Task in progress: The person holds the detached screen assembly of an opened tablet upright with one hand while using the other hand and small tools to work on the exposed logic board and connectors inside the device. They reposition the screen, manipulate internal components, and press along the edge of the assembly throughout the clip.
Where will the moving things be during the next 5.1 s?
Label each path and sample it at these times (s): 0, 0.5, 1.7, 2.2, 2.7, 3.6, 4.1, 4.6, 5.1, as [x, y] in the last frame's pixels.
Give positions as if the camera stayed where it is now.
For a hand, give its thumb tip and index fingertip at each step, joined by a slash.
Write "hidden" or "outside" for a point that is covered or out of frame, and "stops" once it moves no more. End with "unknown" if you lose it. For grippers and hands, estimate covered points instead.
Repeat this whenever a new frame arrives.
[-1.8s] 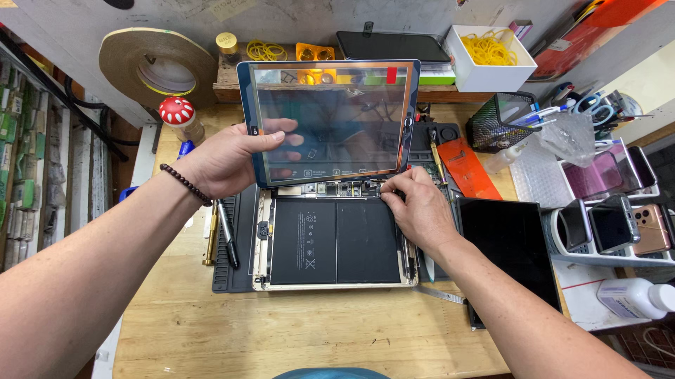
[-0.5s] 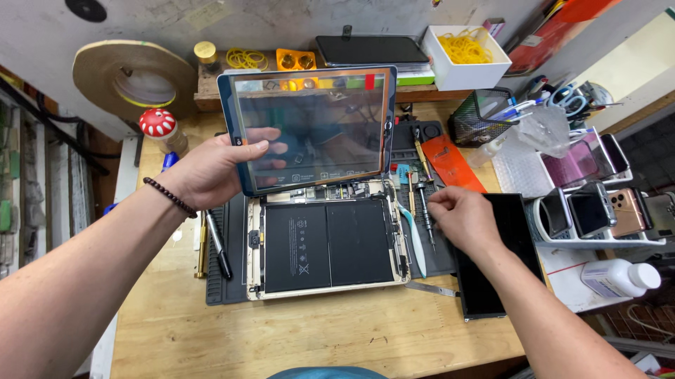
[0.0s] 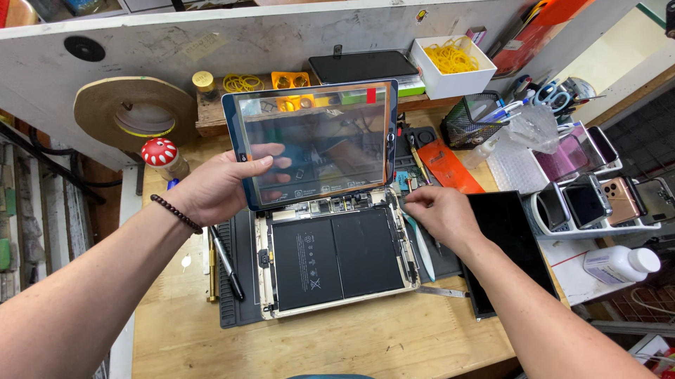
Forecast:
right hand: [407, 207]/[408, 201] [403, 201]/[410, 200] [397, 228]/[392, 212] [391, 228]/[389, 211] stops

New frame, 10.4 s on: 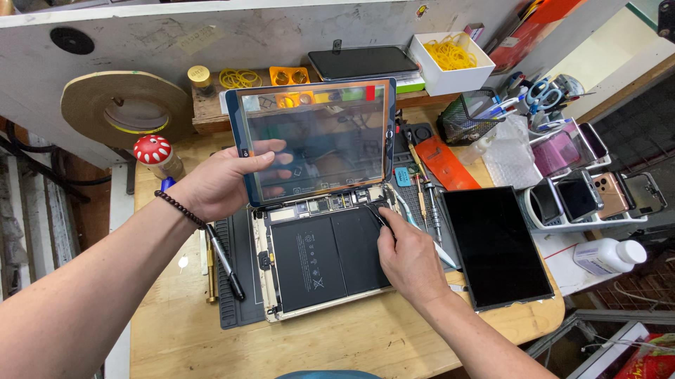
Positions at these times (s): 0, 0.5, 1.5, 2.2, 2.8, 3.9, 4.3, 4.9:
black tweezers: [379, 216] [377, 215] [376, 214] [378, 213] [377, 214] [389, 212] [430, 213] [412, 212]
right hand: [384, 228]/[383, 210] [384, 227]/[382, 210] [382, 229]/[381, 211] [382, 224]/[381, 208] [383, 225]/[381, 208] [390, 223]/[391, 202] [416, 219]/[412, 230] [402, 218]/[395, 227]

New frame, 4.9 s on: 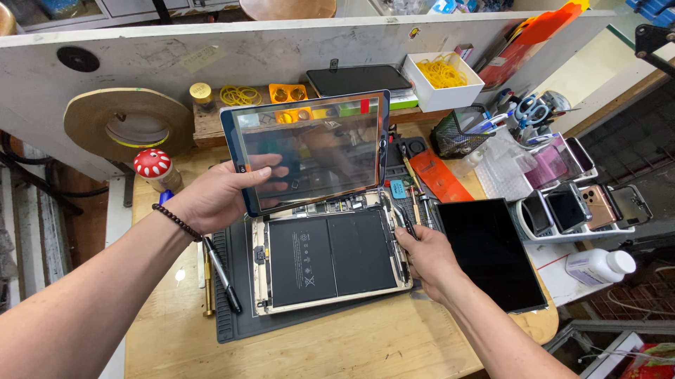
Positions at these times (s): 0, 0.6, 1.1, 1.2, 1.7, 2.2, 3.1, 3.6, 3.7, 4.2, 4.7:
black tweezers: [408, 224] [423, 209] hidden hidden hidden hidden hidden hidden hidden hidden hidden
right hand: [398, 230]/[391, 239] [417, 215]/[408, 225] [379, 212]/[376, 199] [377, 212]/[375, 201] [378, 206]/[378, 203] [375, 208]/[376, 204] stops

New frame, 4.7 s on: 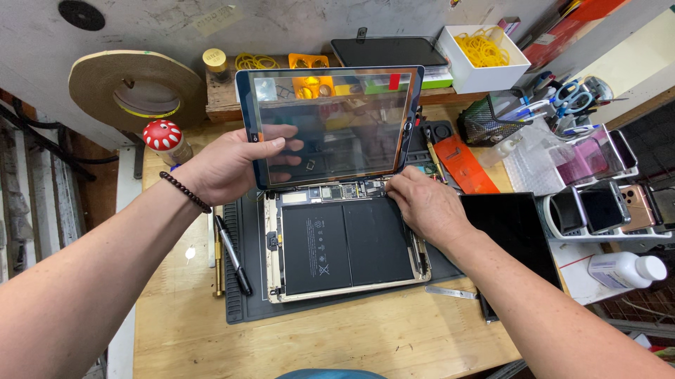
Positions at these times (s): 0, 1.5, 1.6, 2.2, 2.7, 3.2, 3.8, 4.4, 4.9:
black tweezers: hidden [439, 187] [446, 194] [402, 231] stops
right hand: [389, 194]/[391, 189] [445, 209]/[447, 200] [457, 201]/[454, 192] [395, 215]/[397, 213] stops

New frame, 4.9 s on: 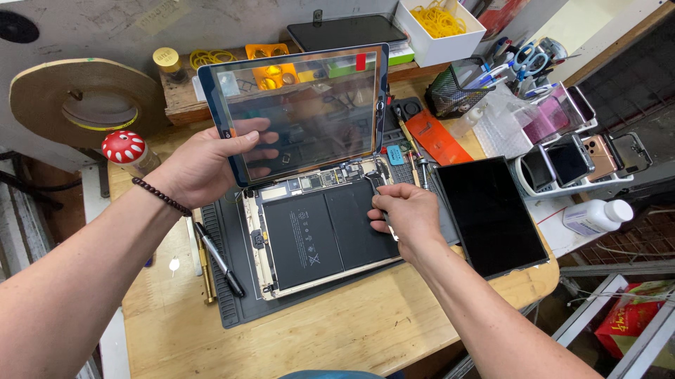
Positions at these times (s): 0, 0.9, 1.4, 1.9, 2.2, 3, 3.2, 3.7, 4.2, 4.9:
black tweezers: [383, 206] [384, 206] [385, 204] [392, 208] [428, 174] stops
right hand: [375, 198]/[377, 193] [376, 198]/[377, 192] [377, 197]/[377, 191] [386, 200]/[386, 197] [420, 187]/[428, 177] [373, 180]/[372, 176] [370, 178]/[367, 171] [368, 195]/[368, 180] [363, 193]/[365, 182] [369, 196]/[369, 181]

